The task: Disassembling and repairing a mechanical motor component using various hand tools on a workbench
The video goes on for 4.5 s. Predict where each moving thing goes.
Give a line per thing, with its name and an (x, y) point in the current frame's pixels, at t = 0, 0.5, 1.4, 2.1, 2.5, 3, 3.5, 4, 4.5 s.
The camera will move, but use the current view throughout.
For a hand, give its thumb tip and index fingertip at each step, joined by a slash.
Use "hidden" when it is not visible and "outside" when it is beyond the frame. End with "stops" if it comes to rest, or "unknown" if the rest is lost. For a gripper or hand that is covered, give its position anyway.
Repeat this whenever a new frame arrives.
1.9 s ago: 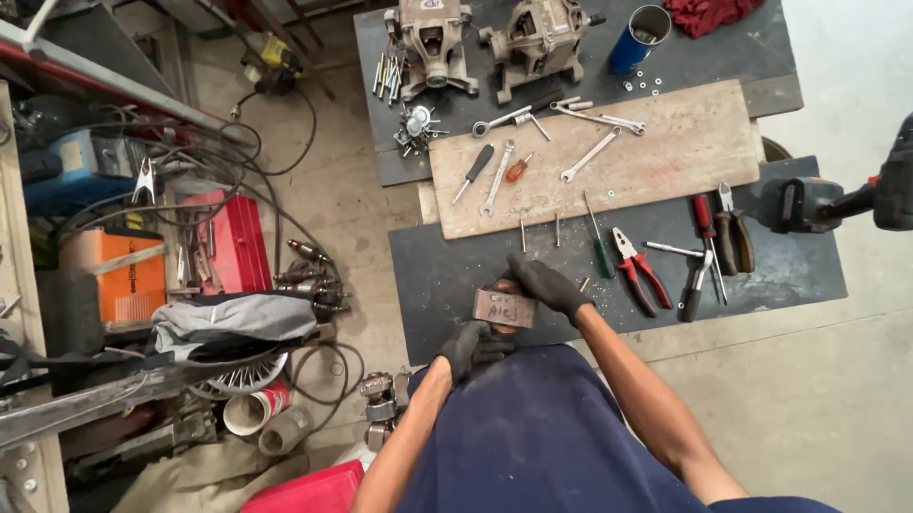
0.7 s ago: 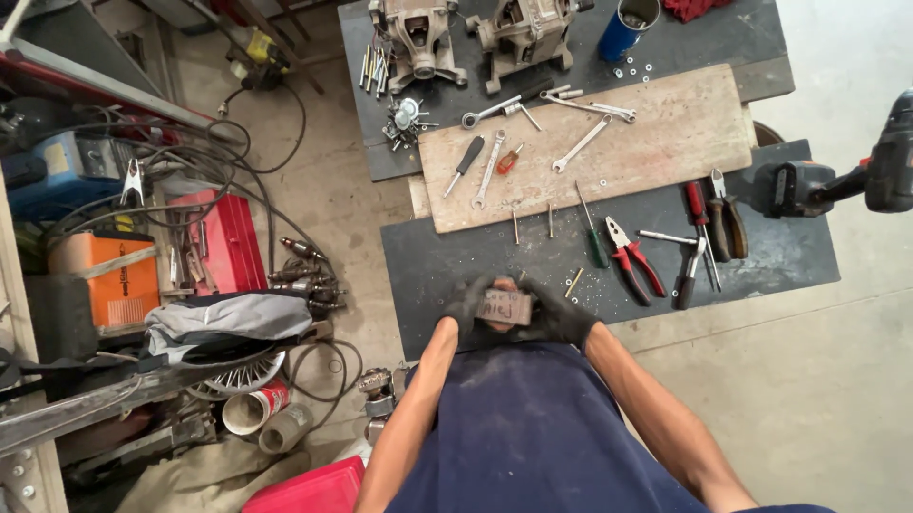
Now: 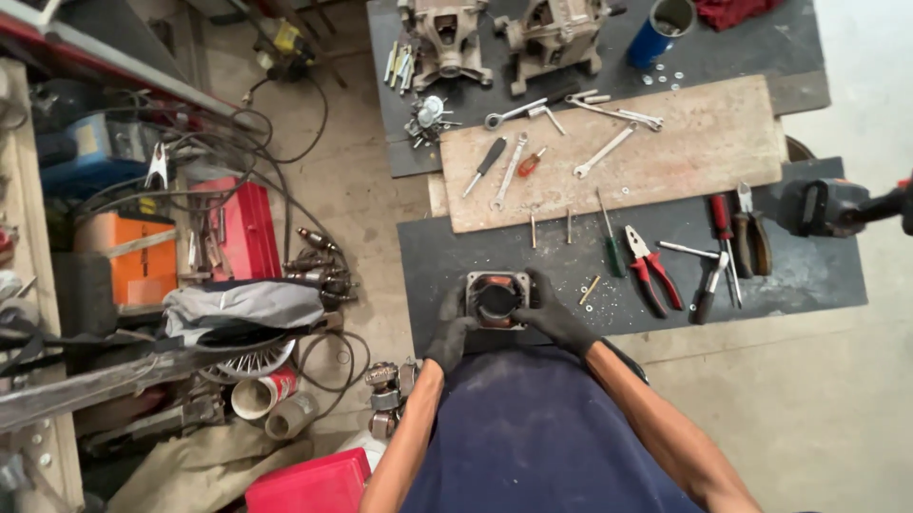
motor stator with copper windings: (496, 299) (498, 298) (458, 293) (443, 297) (455, 294) stops
long steel bolt: (568, 227) (568, 227) (568, 227) (568, 227) (568, 227) (568, 227) (568, 227) (550, 230) (526, 226)
long brass bolt: (589, 289) (589, 289) (589, 289) (589, 289) (589, 289) (589, 289) (595, 281) (602, 273) hidden
left hand: (475, 322)/(471, 275) (463, 303)/(471, 282) (458, 279)/(451, 287) (430, 286)/(437, 280) (448, 279)/(442, 289) (556, 241)/(530, 244) (567, 230)/(560, 233) (571, 231)/(560, 240) (530, 224)/(535, 226)
right hand: (506, 311)/(524, 268) (521, 281)/(526, 269) (493, 274)/(474, 276) (535, 292)/(542, 306) (524, 277)/(535, 286) (617, 288)/(618, 286) (586, 274)/(593, 287) (593, 254)/(582, 257) (537, 255)/(533, 217)

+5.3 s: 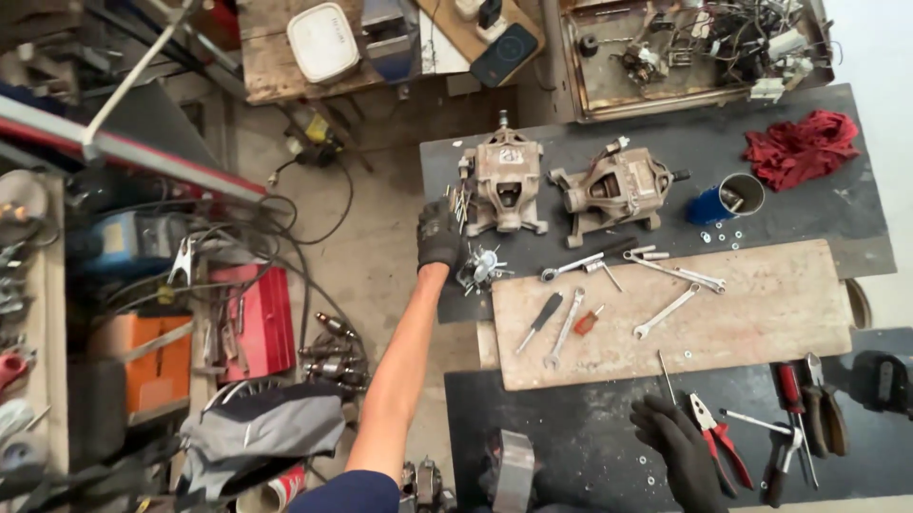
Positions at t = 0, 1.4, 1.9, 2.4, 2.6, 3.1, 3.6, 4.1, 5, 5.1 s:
electric motor with white label: (506, 181) (506, 181) (506, 181) (506, 181) (497, 177) (510, 191) (527, 186) stops
electric motor with dusty housing: (618, 191) (602, 190) (627, 175) (636, 172) stops
left hand: (452, 220)/(450, 199) (472, 219)/(469, 200) (471, 215)/(468, 196) (469, 212)/(468, 197) (470, 210)/(468, 197) (464, 215)/(463, 192) (462, 223)/(455, 203) (458, 218)/(458, 204) (454, 243)/(442, 229) (444, 264)/(433, 248)
right hand: (659, 417)/(648, 399) (607, 223)/(589, 155) (607, 196)/(613, 136) (521, 195)/(543, 123) (470, 203)/(484, 134) (498, 211)/(484, 151) (530, 211)/(540, 160) outside outside outside

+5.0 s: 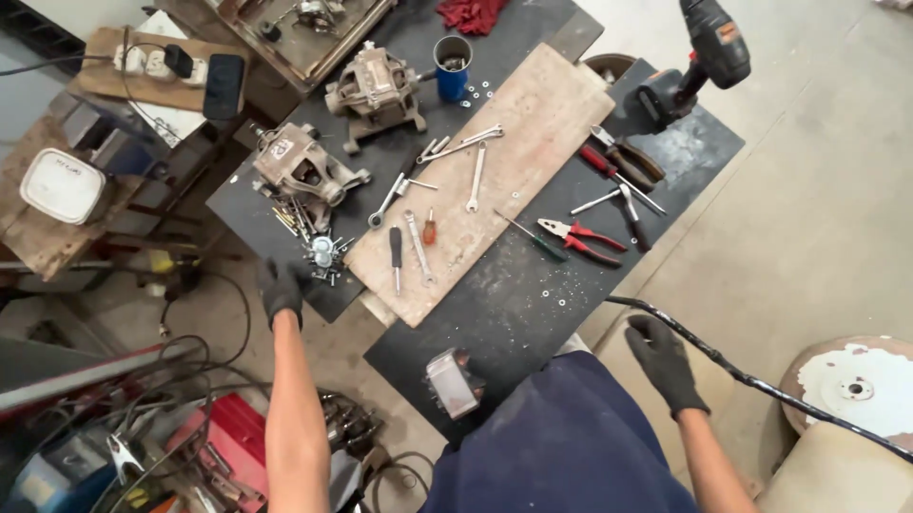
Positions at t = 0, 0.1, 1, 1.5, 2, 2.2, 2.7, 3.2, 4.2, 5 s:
green-handled screwdriver: (531, 237) (531, 237) (531, 237) (531, 237) (531, 237) (531, 237) (531, 237) (523, 234) (525, 317) (516, 307)
left hand: (280, 257)/(268, 255) (284, 279)/(270, 275) (415, 370)/(400, 360) (426, 370)/(415, 358) (491, 367)/(485, 357) (495, 351)/(480, 342) (486, 326)/(486, 334) (506, 353)/(504, 357) (443, 356)/(423, 350) (442, 354)/(425, 349)
right hand: (627, 328)/(632, 317) (610, 323)/(616, 313) (541, 300)/(544, 292) (543, 300)/(540, 291) (533, 327)/(528, 315) (511, 324)/(508, 314) (487, 320)/(486, 311) (521, 265)/(521, 251) (544, 335)/(536, 319) (531, 325)/(526, 308)

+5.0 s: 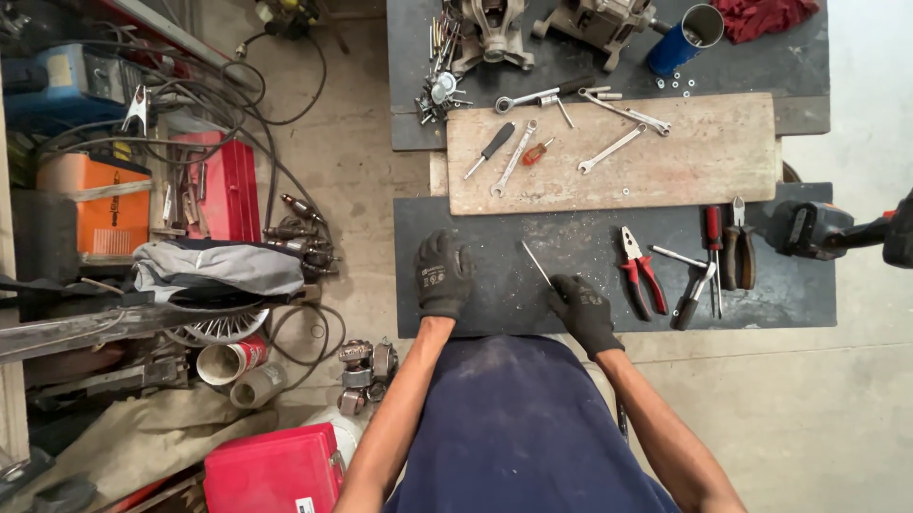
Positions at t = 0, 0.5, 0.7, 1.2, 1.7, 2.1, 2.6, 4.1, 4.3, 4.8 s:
green-handled screwdriver: (544, 275) (529, 256) (525, 252) (523, 229) (460, 133) (448, 118) (445, 119) (462, 107) (464, 106) (516, 208)
right hand: (545, 297)/(552, 282) (530, 277)/(536, 263) (527, 272)/(532, 260) (522, 249)/(529, 234) (465, 151)/(471, 140) (453, 138)/(458, 129) (450, 136)/(453, 130) (464, 124)/(466, 113) (467, 125)/(469, 117) (508, 222)/(522, 213)

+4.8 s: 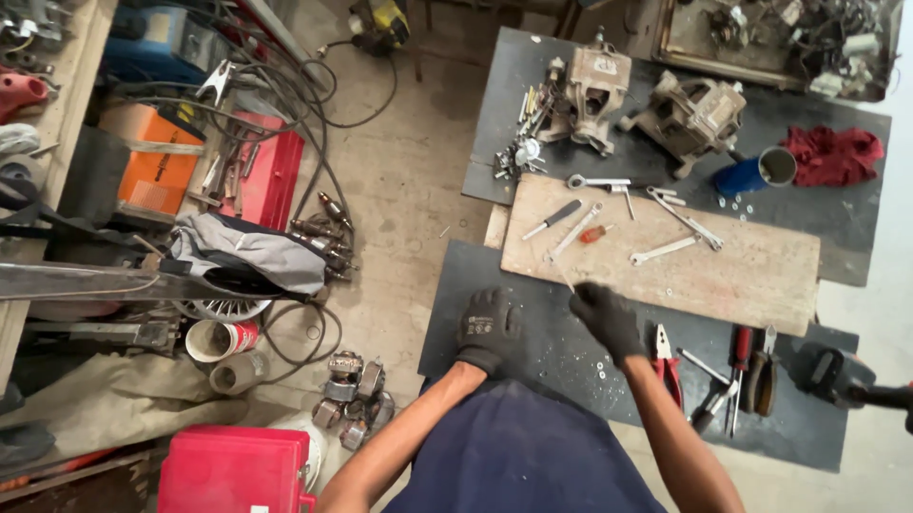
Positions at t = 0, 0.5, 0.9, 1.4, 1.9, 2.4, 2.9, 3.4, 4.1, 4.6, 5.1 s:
green-handled screwdriver: (568, 282) (566, 324) (570, 326) (555, 209) (549, 173) (564, 183) (558, 171) (556, 184) (566, 269) (686, 306) (828, 213)
right hand: (563, 296)/(574, 289) (562, 340)/(571, 333) (567, 343)/(577, 335) (552, 227)/(560, 221) (544, 179)/(553, 174) (566, 194)/(574, 188) (554, 182)/(557, 169) (559, 200)/(561, 185) (573, 284)/(565, 276) (678, 315)/(681, 303) (817, 238)/(831, 223)

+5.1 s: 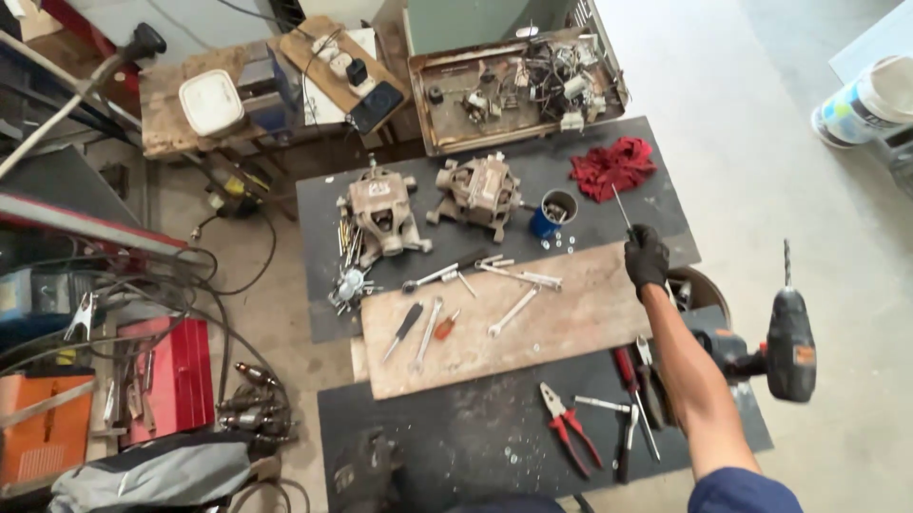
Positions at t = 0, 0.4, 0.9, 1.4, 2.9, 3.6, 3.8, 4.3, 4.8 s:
green-handled screwdriver: (626, 218) (624, 192) (632, 215) (635, 215) (636, 322) (556, 422) (532, 451) outside (559, 478)
red rag: (612, 168) (614, 166) (621, 181) (625, 182) (603, 243) stops
left hand: (383, 440)/(381, 431) (381, 436)/(379, 433) (381, 425)/(380, 422) (383, 426)/(382, 423) (388, 430)/(387, 423) (386, 433)/(387, 433) (385, 436)/(387, 437) (387, 439)/(387, 438) (365, 460)/(370, 455)
right hand: (629, 241)/(633, 224) (630, 210)/(626, 199) (629, 222)/(632, 225) (640, 218)/(639, 233) (629, 330)/(634, 323) (544, 416)/(550, 414) (525, 476)/(536, 471) outside (556, 502)/(570, 491)

